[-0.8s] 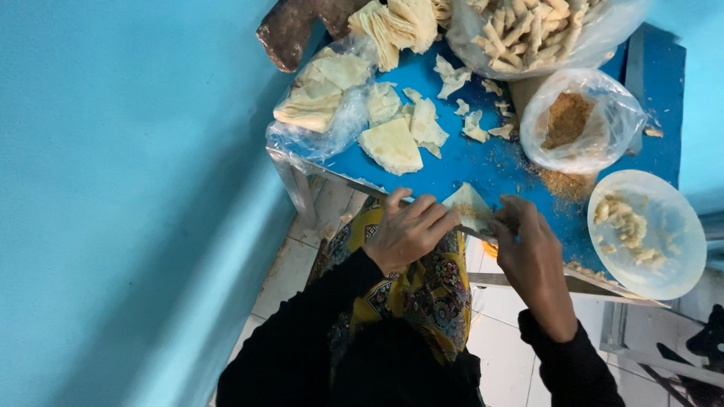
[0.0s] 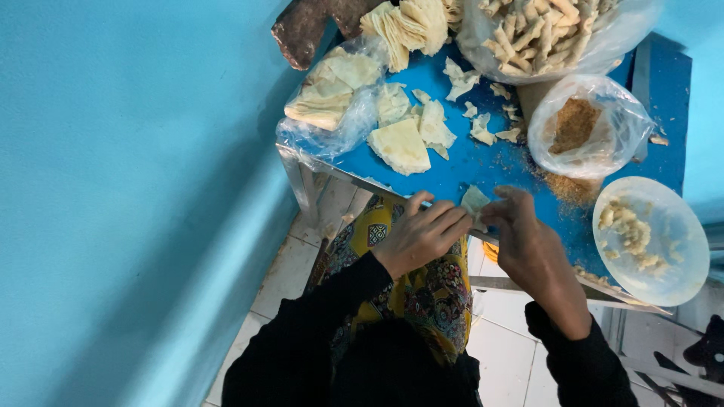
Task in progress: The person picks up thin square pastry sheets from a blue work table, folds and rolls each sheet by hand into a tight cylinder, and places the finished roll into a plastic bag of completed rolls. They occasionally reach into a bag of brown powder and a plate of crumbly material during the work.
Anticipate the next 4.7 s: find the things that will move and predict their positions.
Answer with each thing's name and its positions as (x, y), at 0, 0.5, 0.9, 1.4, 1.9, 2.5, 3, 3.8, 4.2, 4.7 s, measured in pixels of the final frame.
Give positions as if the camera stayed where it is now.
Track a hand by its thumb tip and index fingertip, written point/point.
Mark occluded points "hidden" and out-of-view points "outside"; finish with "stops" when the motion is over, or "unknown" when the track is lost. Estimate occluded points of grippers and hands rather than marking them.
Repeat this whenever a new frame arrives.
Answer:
thin pastry sheet with brown filling: (475, 207) (474, 196) (474, 195) (474, 194) (476, 191) (473, 189) (473, 112) hidden hidden hidden
thin square pastry sheet: (399, 146) (399, 146) (399, 146) (399, 146) (399, 146) (399, 146) (399, 146) (398, 132) stops
left hand: (461, 227)/(466, 217) (469, 214)/(471, 209) (468, 205)/(469, 203) (461, 209)/(463, 206) (457, 217)/(450, 214) (424, 164)/(424, 128) (417, 163)/(400, 110) (401, 140)/(374, 97) (387, 142)/(374, 101) (408, 145)/(373, 98)
right hand: (499, 222)/(501, 195) (482, 210)/(486, 176) (483, 211)/(489, 184) (483, 215)/(489, 190) (478, 216)/(486, 192) (474, 198)/(484, 156) (468, 112)/(464, 78) (411, 146)/(416, 99) (406, 152)/(412, 100) (411, 140)/(416, 98)

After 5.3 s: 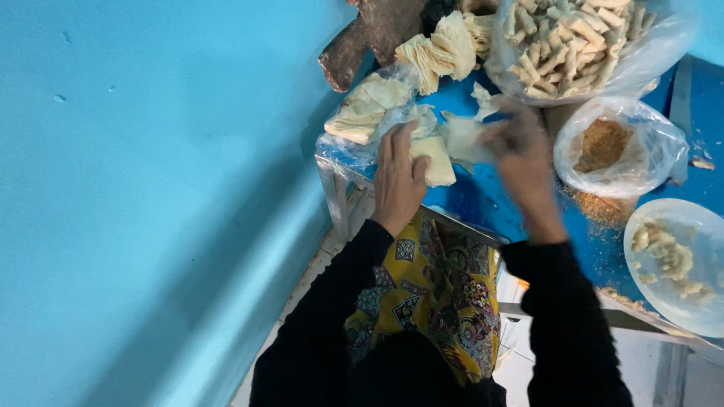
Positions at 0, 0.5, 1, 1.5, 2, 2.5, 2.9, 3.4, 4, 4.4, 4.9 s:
thin square pastry sheet: (466, 139) (508, 216) (507, 221) (510, 223) (509, 222) (497, 227) (502, 223) (507, 224) (504, 215) stops
left hand: (426, 158)/(415, 120) (485, 249)/(489, 228) (486, 245)/(490, 232) (490, 238)/(486, 231) (486, 238)/(483, 230) (483, 239)/(483, 233) (484, 238)/(481, 233) (481, 247)/(496, 234) (486, 226)/(490, 228) (486, 235)/(488, 228) (497, 218)/(491, 208)
right hand: (475, 127)/(492, 94) (540, 234)/(524, 205) (522, 227)/(506, 197) (616, 171)/(596, 152) (570, 130)/(584, 115) (496, 226)/(504, 211) (528, 248)/(526, 231) (534, 250)/(526, 233) (503, 231)/(509, 191) (506, 241)/(510, 205) (513, 228)/(515, 191)

